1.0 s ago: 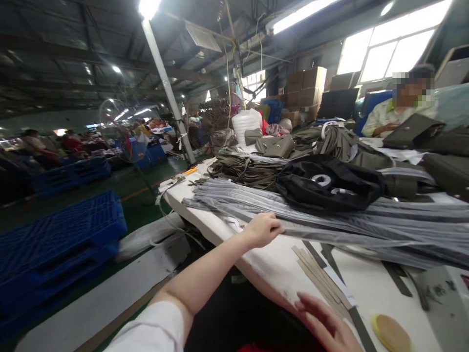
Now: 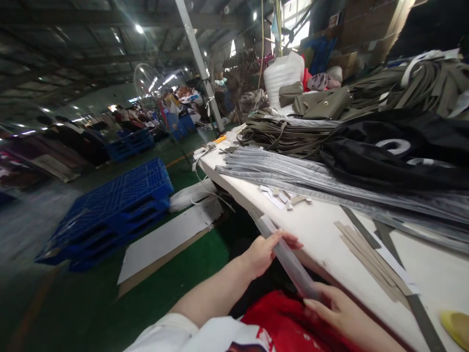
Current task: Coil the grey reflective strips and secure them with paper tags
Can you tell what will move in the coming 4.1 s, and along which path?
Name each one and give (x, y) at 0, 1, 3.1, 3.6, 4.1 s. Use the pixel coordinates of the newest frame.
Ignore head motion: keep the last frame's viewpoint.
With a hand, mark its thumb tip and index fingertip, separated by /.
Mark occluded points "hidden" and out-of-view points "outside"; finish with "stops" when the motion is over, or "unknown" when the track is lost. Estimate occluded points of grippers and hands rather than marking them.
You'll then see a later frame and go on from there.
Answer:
grey reflective strip: (290, 262) (295, 282) hidden hidden (329, 286)
left hand: (282, 231)/(297, 242) (282, 254)/(284, 263) unknown
right hand: (302, 298)/(301, 306) (318, 296)/(327, 321) unknown

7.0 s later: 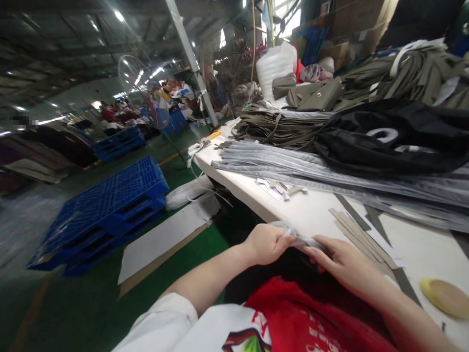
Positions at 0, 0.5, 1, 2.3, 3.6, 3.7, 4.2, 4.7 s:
grey reflective strip: (295, 238) (305, 244) (321, 306) (323, 311) (303, 287) (292, 251) (294, 225) (303, 238)
beige paper tag strip: hidden hidden hidden hidden (368, 219) (348, 224) (302, 242) (306, 242)
left hand: (298, 240)/(285, 251) (295, 222)/(312, 243) (324, 285)/(335, 288) (320, 297)/(318, 300) (307, 259)/(309, 266) (293, 233)/(295, 238) (291, 221)/(294, 216) (299, 230)/(299, 231)
right hand: (308, 247)/(308, 258) (312, 252)/(298, 260) (321, 303)/(315, 303) (404, 249)/(391, 249) (377, 237)/(372, 238) (356, 243)/(354, 252) (308, 247)/(305, 255) (307, 242)/(305, 245)

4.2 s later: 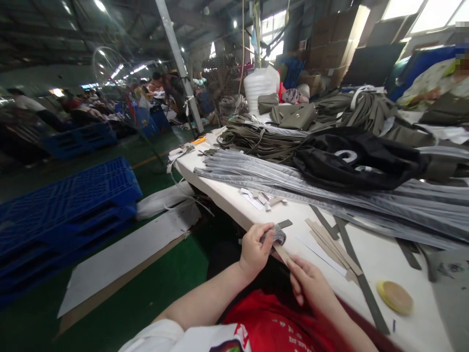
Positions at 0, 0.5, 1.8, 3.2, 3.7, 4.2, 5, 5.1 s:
grey reflective strip: (274, 237) (283, 249) (285, 322) (294, 316) (301, 318) (302, 322) (297, 290) (306, 292)
beige paper tag strip: (281, 253) (285, 254) (290, 323) (297, 288) (305, 300) (306, 311) (308, 282) (315, 285)
left hand: (272, 233)/(275, 228) (279, 241)/(278, 242) (293, 286)/(291, 305) (297, 286)/(304, 297) (302, 308)/(302, 277) (302, 317)/(306, 283) (313, 277)/(311, 282) (320, 274)/(314, 278)
right hand: (287, 258)/(284, 266) (286, 254)/(285, 257) (310, 320)/(293, 295) (308, 303)/(301, 301) (305, 300)/(310, 307) (306, 304)/(313, 310) (314, 305)/(302, 282) (330, 310)/(318, 283)

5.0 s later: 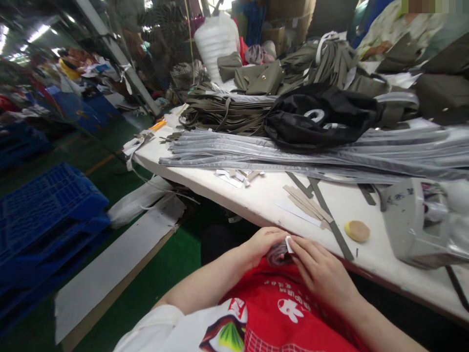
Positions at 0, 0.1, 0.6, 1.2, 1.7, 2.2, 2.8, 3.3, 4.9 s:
grey reflective strip: (279, 253) (287, 253) (296, 248) (311, 257) (311, 263) (312, 264) (298, 236) (286, 230) (287, 229)
beige paper tag strip: (289, 243) (294, 244) (300, 244) (311, 254) (313, 261) (312, 264) (303, 241) (291, 233) (289, 230)
left hand: (292, 238)/(291, 242) (297, 234)/(294, 238) (305, 237)/(301, 236) (321, 249)/(312, 248) (322, 255)/(313, 254) (319, 257)/(312, 256) (306, 234)/(300, 232) (290, 230)/(289, 224) (293, 226)/(288, 225)
right hand: (295, 261)/(284, 244) (308, 260)/(296, 242) (459, 240)/(436, 242) outside/(466, 289) (448, 261)/outside (446, 257)/outside (337, 247)/(327, 257) (300, 238)/(296, 252) (293, 238)/(293, 254)

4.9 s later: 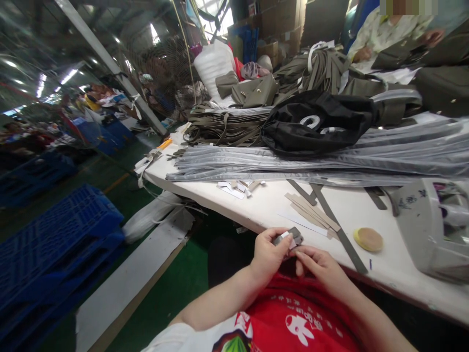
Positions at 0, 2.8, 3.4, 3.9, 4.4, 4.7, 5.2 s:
grey reflective strip: hidden hidden (253, 240) (255, 239) (269, 272) (267, 266) (262, 232)
left hand: (294, 237)/(291, 235) (255, 266)/(253, 235) (250, 229)/(268, 238) (257, 240)/(272, 242) (258, 272)/(243, 273) (245, 267)/(236, 284) (249, 241)/(256, 243)

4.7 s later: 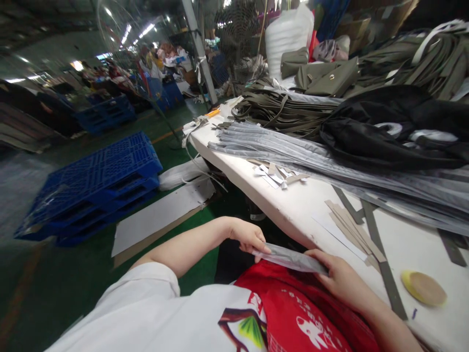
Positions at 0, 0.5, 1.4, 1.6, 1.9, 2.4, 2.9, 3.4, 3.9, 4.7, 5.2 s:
grey reflective strip: (291, 259) (305, 227) (289, 236) (275, 217) (296, 233) (275, 215) (264, 198) (285, 237) (305, 293) (291, 290) (295, 290)
left hand: (274, 251)/(259, 261) (289, 229)/(290, 235) (290, 219)/(301, 253) (284, 229)/(290, 213) (287, 221)/(279, 244) (284, 223)/(275, 221) (261, 183)/(280, 197) (285, 214)/(284, 248) (312, 262)/(320, 258) (304, 270)/(295, 274) (311, 271)/(304, 278)
right hand: (313, 271)/(301, 258) (316, 229)/(308, 252) (296, 241)/(290, 223) (280, 275)/(274, 291) (306, 240)/(304, 222) (288, 252)/(282, 263) (268, 247)/(262, 255) (299, 242)/(301, 259) (302, 279)/(310, 285) (344, 240)/(344, 234) (355, 239)/(348, 236)

